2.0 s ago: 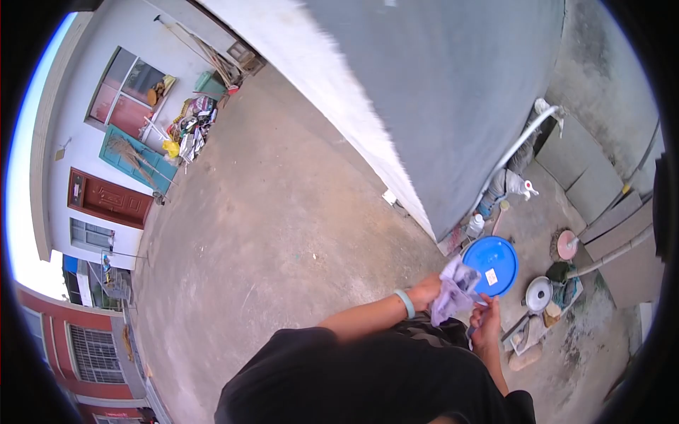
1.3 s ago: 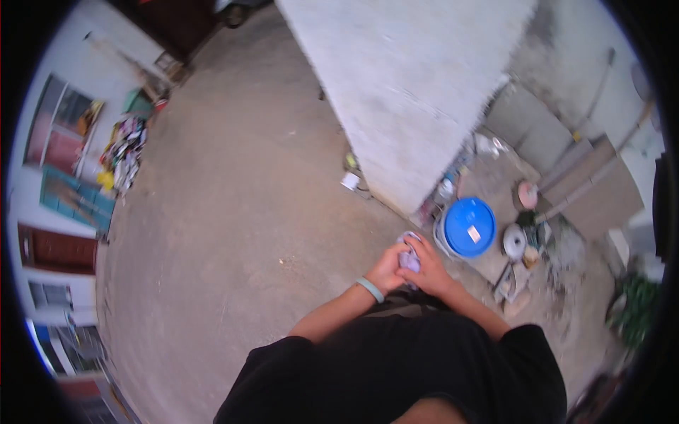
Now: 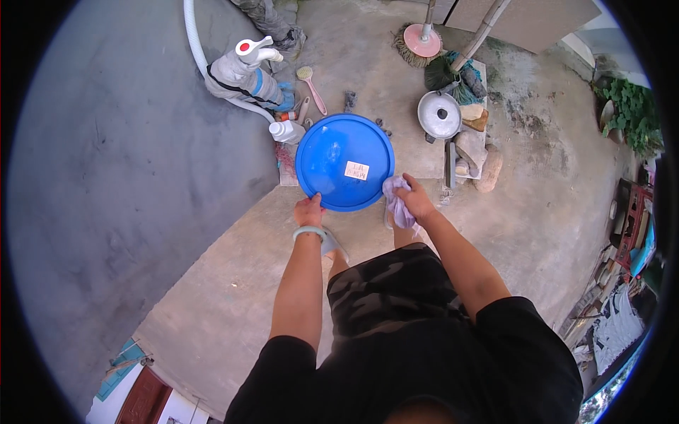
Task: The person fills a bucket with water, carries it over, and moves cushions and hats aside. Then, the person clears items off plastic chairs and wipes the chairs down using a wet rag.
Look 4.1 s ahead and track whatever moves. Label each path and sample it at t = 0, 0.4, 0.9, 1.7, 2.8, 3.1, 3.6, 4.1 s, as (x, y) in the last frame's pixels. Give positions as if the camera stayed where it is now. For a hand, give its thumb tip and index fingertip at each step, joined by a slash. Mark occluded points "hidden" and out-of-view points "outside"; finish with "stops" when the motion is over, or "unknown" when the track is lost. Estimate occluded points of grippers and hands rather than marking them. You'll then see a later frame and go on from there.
light purple rag: (399, 200) (388, 199) (456, 215) (443, 175) (444, 198) (443, 167) (391, 68) (340, 43)
blue bucket lid: (345, 162) (341, 165) (427, 164) (421, 142) (419, 69) stops
white plastic bucket: (346, 163) (346, 163) (346, 163) (340, 170) (379, 132) (389, 92) (357, 14) (312, 8)
left hand: (317, 193)/(317, 196) (319, 203)/(311, 204) (414, 209)/(400, 200) (326, 203)/(321, 202) (359, 181)/(351, 162) (372, 136)/(365, 119) outside outside
right hand: (395, 188)/(400, 176) (385, 185)/(386, 177) (457, 197)/(443, 197) (447, 161)/(454, 156) (438, 160)/(427, 162) (439, 130)/(437, 122) (391, 39)/(393, 43) (340, 15)/(355, 28)

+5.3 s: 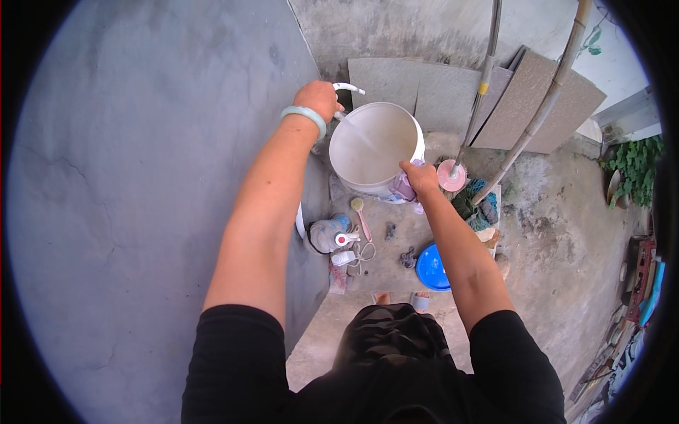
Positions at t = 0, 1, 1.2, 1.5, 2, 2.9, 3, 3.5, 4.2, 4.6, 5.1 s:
light purple rag: (404, 185) (413, 167) (411, 167) (411, 167) (415, 169) (415, 174) (415, 175) (422, 182) (429, 172) (421, 173) (419, 175)
white plastic bucket: (376, 148) (374, 139) (373, 140) (372, 141) (376, 143) (381, 146) (382, 148) (393, 150) (389, 141) (382, 143) (384, 147)
right hand: (403, 164)/(415, 173) (407, 145)/(422, 151) (405, 145)/(421, 152) (405, 145)/(420, 152) (408, 145)/(423, 152) (412, 152)/(425, 160) (413, 153)/(426, 162) (421, 160)/(430, 170) (424, 148)/(436, 157) (418, 149)/(429, 158) (418, 153)/(428, 161)

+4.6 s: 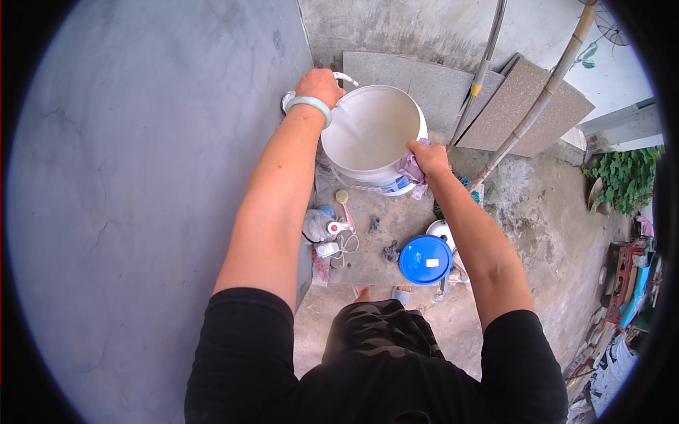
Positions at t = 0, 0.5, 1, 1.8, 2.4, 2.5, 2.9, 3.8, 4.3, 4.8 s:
light purple rag: (411, 167) (408, 169) (406, 168) (404, 172) (399, 176) (402, 176) (403, 177) (399, 182) (399, 178) (400, 174)
white plastic bucket: (373, 136) (375, 139) (372, 138) (372, 141) (370, 145) (372, 145) (374, 146) (372, 150) (371, 147) (370, 143)
left hand: (344, 91)/(329, 88) (344, 96)/(330, 91) (340, 92)/(324, 88) (340, 90)/(324, 87) (339, 88)/(323, 85) (339, 88)/(324, 83) (339, 87)/(323, 81) (338, 88)/(324, 83) (330, 92)/(328, 75) (319, 85)/(324, 77)
right hand: (409, 144)/(418, 153) (409, 147)/(418, 156) (406, 146)/(413, 157) (403, 151)/(408, 158) (401, 155)/(405, 165) (402, 155)/(406, 164) (404, 157)/(407, 164) (402, 161)/(404, 170) (401, 158)/(404, 167) (401, 154)/(404, 161)

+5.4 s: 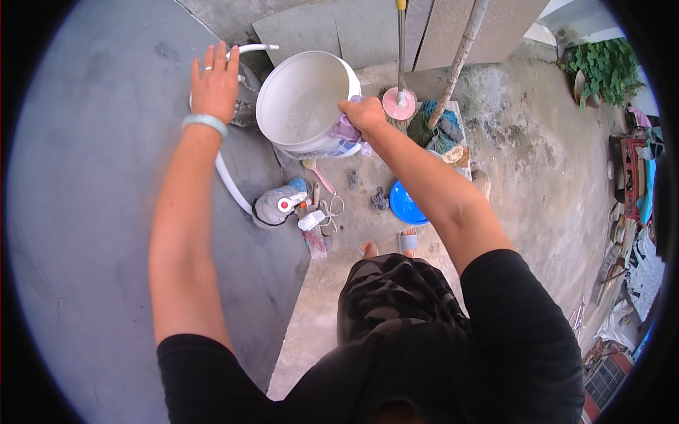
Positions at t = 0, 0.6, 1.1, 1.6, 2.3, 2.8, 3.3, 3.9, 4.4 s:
light purple rag: (347, 127) (390, 126) (420, 135) (465, 240) (460, 313) (424, 359) (369, 375) (241, 357) (228, 301)
white plastic bucket: (307, 104) (338, 102) (356, 103) (388, 203) (386, 300) (359, 364) (328, 391) (298, 411) (244, 395)
left hand: (228, 78)/(238, 50) (317, 130)/(320, 139) (344, 155)/(337, 143) (389, 268)/(367, 242) (402, 341)/(386, 325) (389, 385)/(373, 374) (361, 404)/(347, 397) (325, 423)/(322, 416) (261, 412)/(261, 405)
right hand: (341, 106)/(354, 114) (380, 103)/(384, 109) (410, 112)/(409, 112) (454, 214)/(448, 197) (444, 299)/(439, 277) (402, 356)/(394, 338) (345, 380)/(342, 363) (229, 358)/(233, 354) (211, 292)/(217, 290)

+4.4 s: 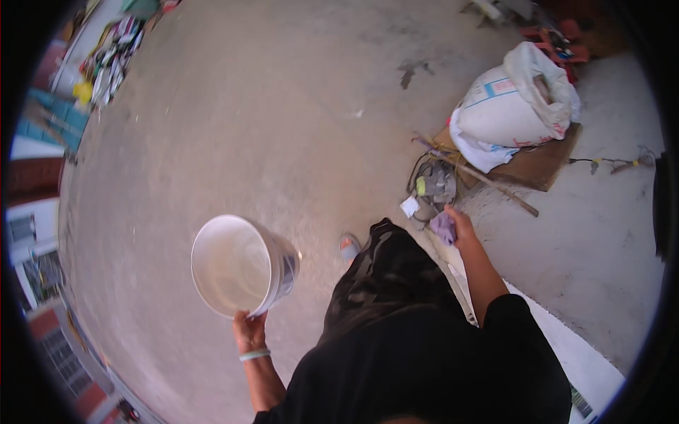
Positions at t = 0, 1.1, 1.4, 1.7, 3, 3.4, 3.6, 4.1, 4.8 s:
light purple rag: (443, 227) (406, 135) (374, 118) (396, 17) outside outside (455, 10) (450, 13) (449, 11)
white plastic bucket: (241, 266) outside outside outside outside outside (446, 6) (444, 11) (445, 12)
left hand: (246, 309)/(243, 296) (250, 23)/(258, 18) outside outside outside outside (434, 5)/(439, 12) (432, 9)/(438, 17) outside
right hand: (448, 205)/(446, 208) (407, 145)/(407, 155) (387, 134)/(382, 146) (406, 41)/(402, 58) (454, 6)/(461, 17) (439, 23)/(436, 32) (427, 33)/(423, 40) (417, 40)/(414, 50) (399, 8)/(396, 16)

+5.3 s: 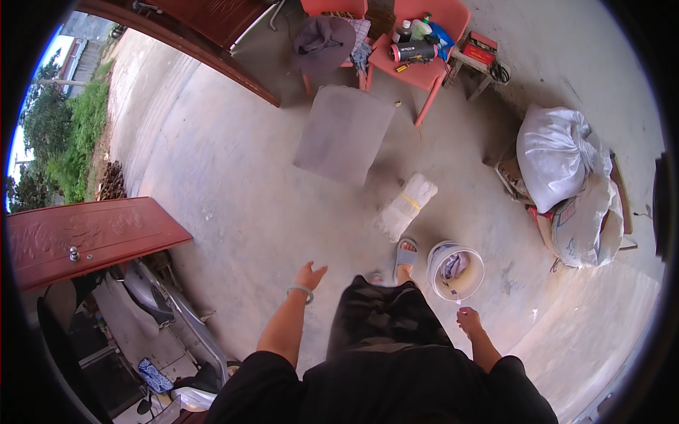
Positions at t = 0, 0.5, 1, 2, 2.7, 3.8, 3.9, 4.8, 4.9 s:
gray square cushion: (344, 136) (344, 136) (349, 131) (384, 218) (390, 261) (287, 180) (283, 177) stops
left hand: (326, 267)/(311, 262) (309, 165)/(284, 161) (319, 160)/(309, 153) (355, 213)/(367, 217) (332, 153)/(321, 160) (246, 210)/(261, 212) (241, 210)/(257, 211) (278, 191)/(270, 182) (275, 187)/(269, 183)
right hand: (458, 313)/(459, 310) (424, 324)/(425, 325) (379, 347)/(380, 348) (427, 282)/(409, 277) (424, 298)/(417, 300) (309, 191)/(316, 183) (307, 194)/(313, 187) (367, 170)/(375, 171) (369, 153)/(377, 155)

